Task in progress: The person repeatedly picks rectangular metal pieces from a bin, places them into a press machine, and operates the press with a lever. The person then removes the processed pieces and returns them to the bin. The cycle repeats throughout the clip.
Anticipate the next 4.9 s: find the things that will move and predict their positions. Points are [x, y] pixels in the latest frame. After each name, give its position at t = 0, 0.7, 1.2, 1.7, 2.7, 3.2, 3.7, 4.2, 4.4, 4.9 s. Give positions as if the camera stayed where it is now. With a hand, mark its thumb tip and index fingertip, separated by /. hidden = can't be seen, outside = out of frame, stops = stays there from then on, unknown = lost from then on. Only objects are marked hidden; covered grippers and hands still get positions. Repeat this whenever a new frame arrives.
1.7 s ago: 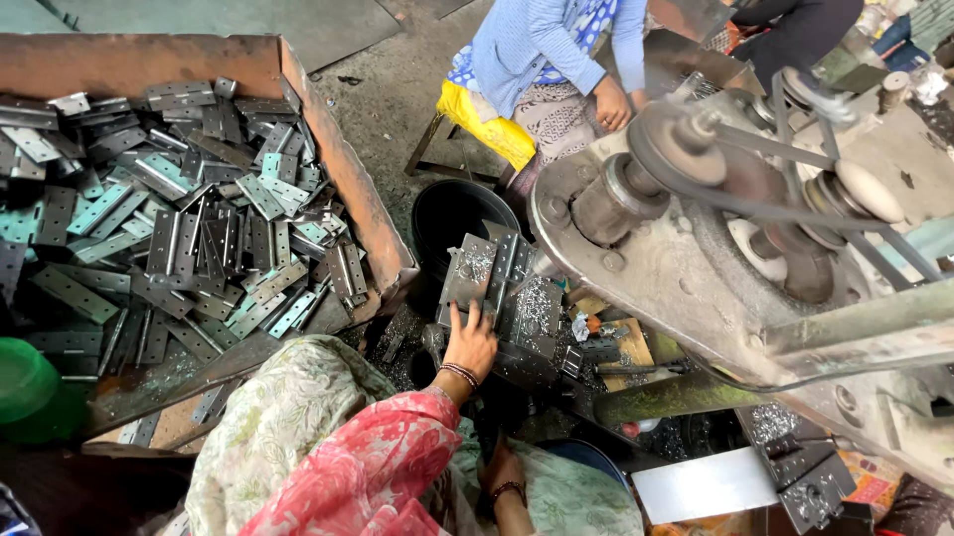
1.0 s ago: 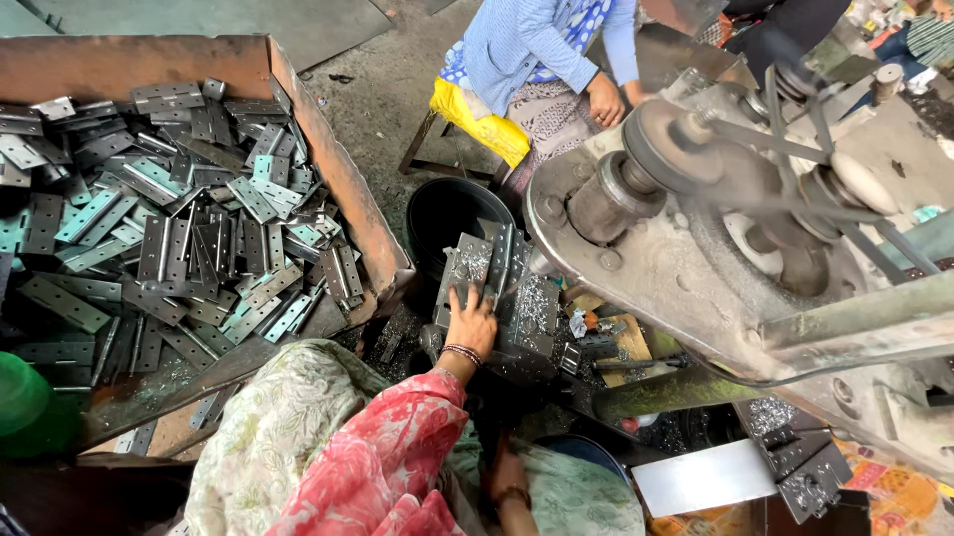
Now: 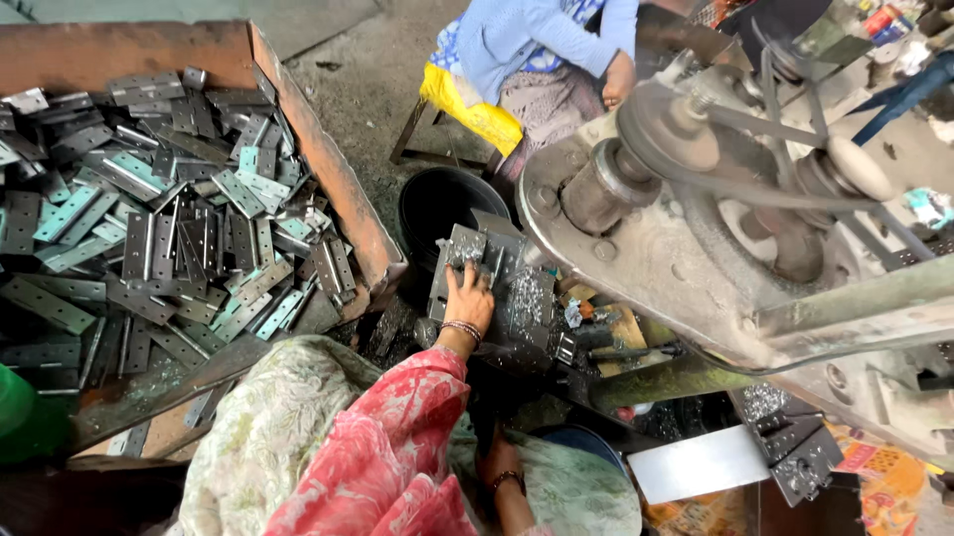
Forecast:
press lever with black grip: [486, 433] [483, 433] [492, 417] [498, 409] [503, 406] [484, 435] [484, 431] stops
steel hinge with holes: [493, 265] [498, 260] [490, 296] [483, 326] [490, 304] [488, 295] [495, 280] [491, 271] stops
left hand: [490, 297]/[487, 287] [492, 282]/[491, 269] [480, 334]/[479, 318] [477, 348]/[486, 325] [480, 341]/[477, 327] [480, 332]/[478, 318] [483, 314]/[482, 299] [480, 302]/[477, 293] [476, 303]/[478, 289] [468, 311]/[470, 299]
right hand: [479, 446]/[501, 409] [471, 447]/[496, 411] [487, 436]/[507, 406] [487, 414]/[508, 387] [497, 419]/[511, 382] [477, 454]/[502, 412] [481, 447]/[503, 412] [483, 448]/[502, 413] [472, 451]/[488, 418] [479, 451]/[498, 419]

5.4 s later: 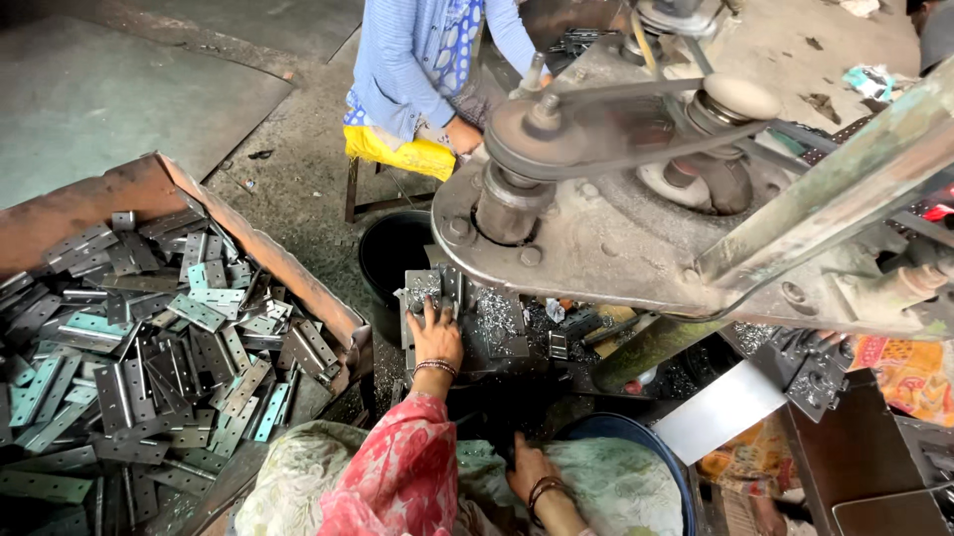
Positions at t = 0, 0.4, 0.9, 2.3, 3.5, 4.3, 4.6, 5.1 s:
press lever with black grip: [507, 448] [501, 452] [515, 436] [529, 436] [506, 437] [506, 452] [510, 436] [502, 452]
steel hinge with holes: hidden hidden hidden [281, 388] [461, 314] [459, 295] stops
left hand: [452, 334]/[451, 320] [451, 334]/[451, 318] [398, 362]/[398, 330] [267, 395]/[261, 387] [459, 354]/[455, 343] [469, 357]/[461, 354] stops
right hand: [512, 472]/[521, 431] [501, 475]/[509, 436] [519, 460]/[528, 417] [535, 460]/[546, 422] [507, 458]/[518, 417] [504, 468]/[515, 428] [511, 457]/[521, 424] [497, 468]/[512, 425]

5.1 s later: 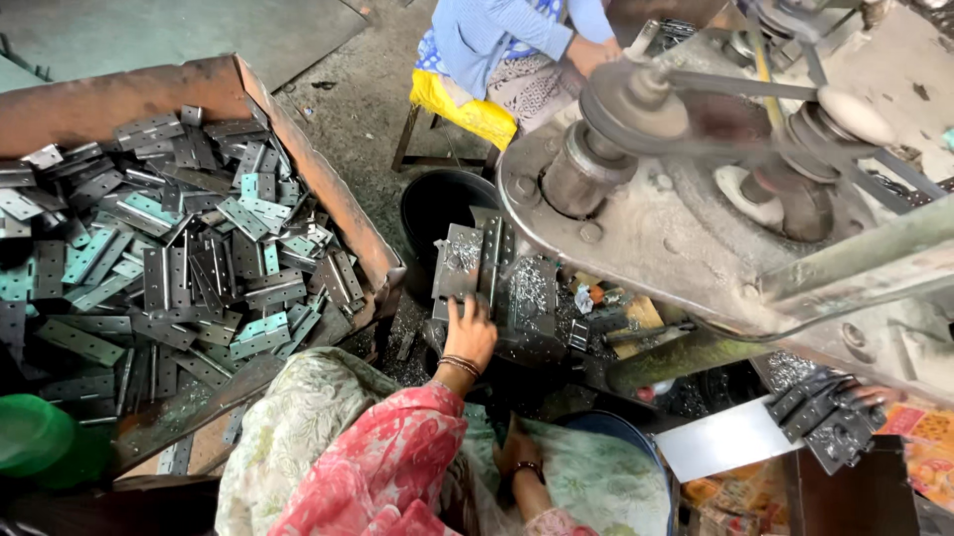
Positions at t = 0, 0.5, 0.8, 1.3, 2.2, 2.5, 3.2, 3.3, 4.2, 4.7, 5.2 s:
press lever with black grip: [501, 427] [504, 430] [509, 426] [505, 431] [506, 429] [515, 414] [538, 448] [538, 448] [520, 420] [509, 431] [507, 430]
steel hinge with holes: [495, 264] [497, 254] [497, 250] [498, 266] [501, 254] [498, 278] [507, 356] [513, 339] [495, 297] [493, 291] [497, 281]
left hand: [491, 329]/[484, 325] [494, 310]/[489, 305] [490, 309]/[488, 303] [495, 294]/[491, 291] [496, 273]/[493, 262] [493, 302]/[490, 287] [479, 341]/[485, 321] [481, 331]/[486, 313] [491, 330]/[489, 314] [488, 324]/[487, 307] [491, 309]/[490, 292]
right hand: [492, 440]/[516, 404] [499, 445]/[519, 405] [506, 442]/[528, 403] [497, 446]/[518, 410] [499, 444]/[520, 405] [511, 432]/[528, 397] [513, 381]/[528, 356] [519, 360]/[532, 338] [513, 438]/[531, 397] [505, 447]/[526, 403] [502, 445]/[526, 408]

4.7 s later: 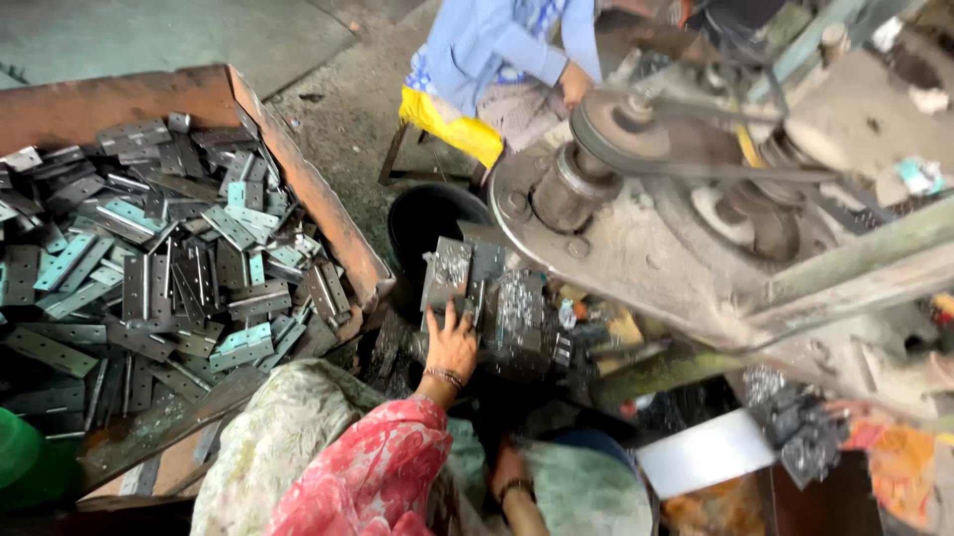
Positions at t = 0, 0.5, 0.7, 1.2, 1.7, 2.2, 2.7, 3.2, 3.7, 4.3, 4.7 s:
press lever with black grip: [492, 447] [490, 445] [490, 448] [491, 443] [499, 427] [491, 443] [516, 410] [530, 440] [514, 432] [498, 421] [492, 426]
steel hinge with holes: [479, 305] [483, 295] [484, 294] [483, 278] [483, 276] [485, 271] hidden hidden hidden hidden hidden
steel hinge with holes: [240, 347] [240, 347] [240, 347] [240, 347] [240, 347] [240, 347] [233, 347] [248, 334] [243, 327] [335, 301] [485, 310]
left hand: [473, 338]/[472, 321] [476, 323]/[475, 307] [476, 325]/[475, 311] [477, 309]/[472, 305] [475, 318]/[473, 306] [478, 313]/[480, 291] [302, 326]/[303, 309] [263, 351]/[272, 316] [242, 337]/[250, 308] [324, 293]/[308, 276] [495, 364]/[496, 327]
right hand: [487, 463]/[508, 417] [484, 461]/[508, 423] [482, 457]/[503, 421] [490, 453]/[509, 419] [494, 450]/[512, 412] [483, 454]/[504, 416] [519, 438]/[533, 399] [527, 461]/[546, 420] [513, 460]/[530, 425] [497, 450]/[513, 413] [488, 446]/[504, 416]

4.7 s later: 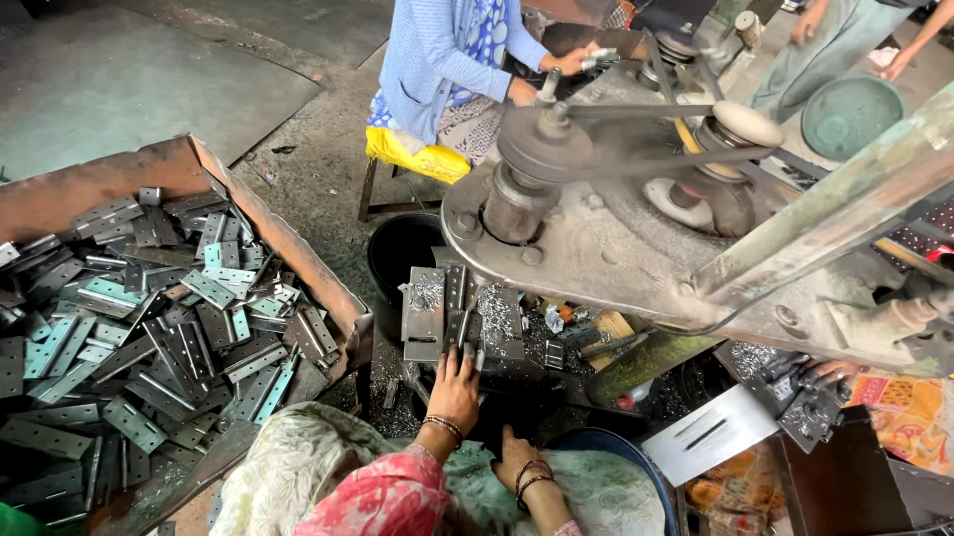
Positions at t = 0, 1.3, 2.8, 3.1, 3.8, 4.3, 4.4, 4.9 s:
press lever with black grip: [495, 444] [494, 463] [494, 464] [505, 447] [500, 454] [499, 439] [501, 436] [537, 469]
steel hinge with holes: [464, 331] [462, 300] [461, 299] [462, 292] [461, 290] [465, 350] [465, 347] [510, 343]
left hand: [486, 382]/[481, 345] [468, 360]/[471, 337] [462, 328]/[458, 320] [461, 316]/[459, 309] [462, 310]/[457, 303] [456, 386]/[455, 370] [459, 383]/[458, 366] [468, 342]/[471, 328]
right hand: [495, 466]/[507, 432] [493, 477]/[507, 441] [491, 480]/[508, 438] [507, 470]/[519, 431] [499, 471]/[512, 433] [498, 457]/[514, 423] [499, 452]/[515, 419] [519, 356]/[526, 345]

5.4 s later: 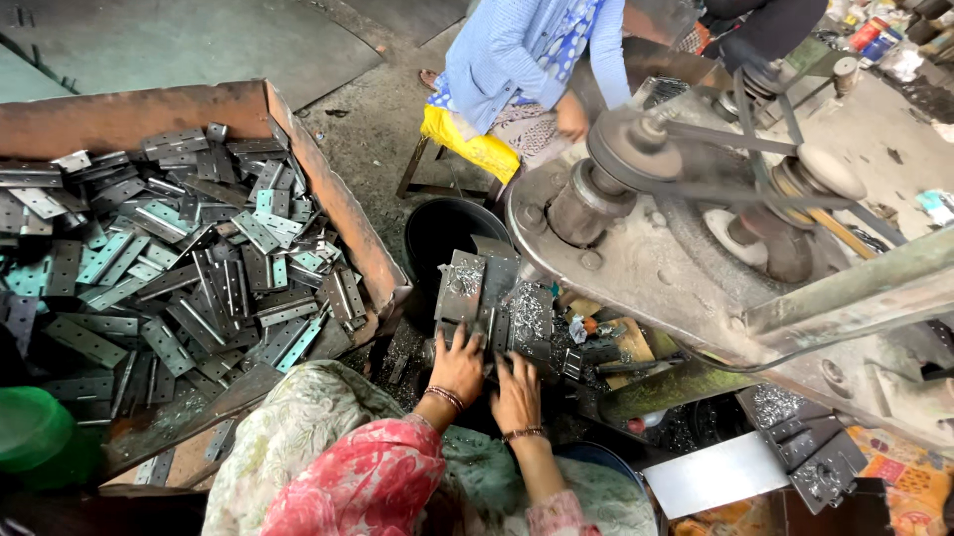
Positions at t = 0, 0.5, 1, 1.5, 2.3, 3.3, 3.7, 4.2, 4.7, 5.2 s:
press lever with black grip: [521, 464] [507, 456] [497, 464] [510, 445] [505, 453] [496, 464] [522, 439] [540, 439] [533, 438] [513, 440]
steel hinge with holes: [490, 333] [494, 324] [492, 316] [495, 309] [497, 293] [498, 285] hidden hidden hidden hidden
steel hinge with holes: hidden hidden hidden hidden hidden hidden hidden hidden [178, 351] [466, 311]
left hand: [482, 362]/[480, 343] [488, 362]/[483, 358] [491, 353]/[485, 347] [487, 343]/[484, 336] [490, 324]/[486, 319] [492, 320]/[489, 310] [419, 321]/[421, 291] [234, 333]/[196, 329] [232, 363]/[183, 354] [437, 328]/[423, 296]
right hand: [497, 393]/[500, 355] [499, 473]/[522, 433] [490, 476]/[513, 436] [503, 468]/[522, 431] [501, 470]/[520, 434] [489, 478]/[510, 436] [515, 461]/[530, 415] [537, 462]/[551, 418] [532, 467]/[546, 426] [506, 459]/[522, 421]

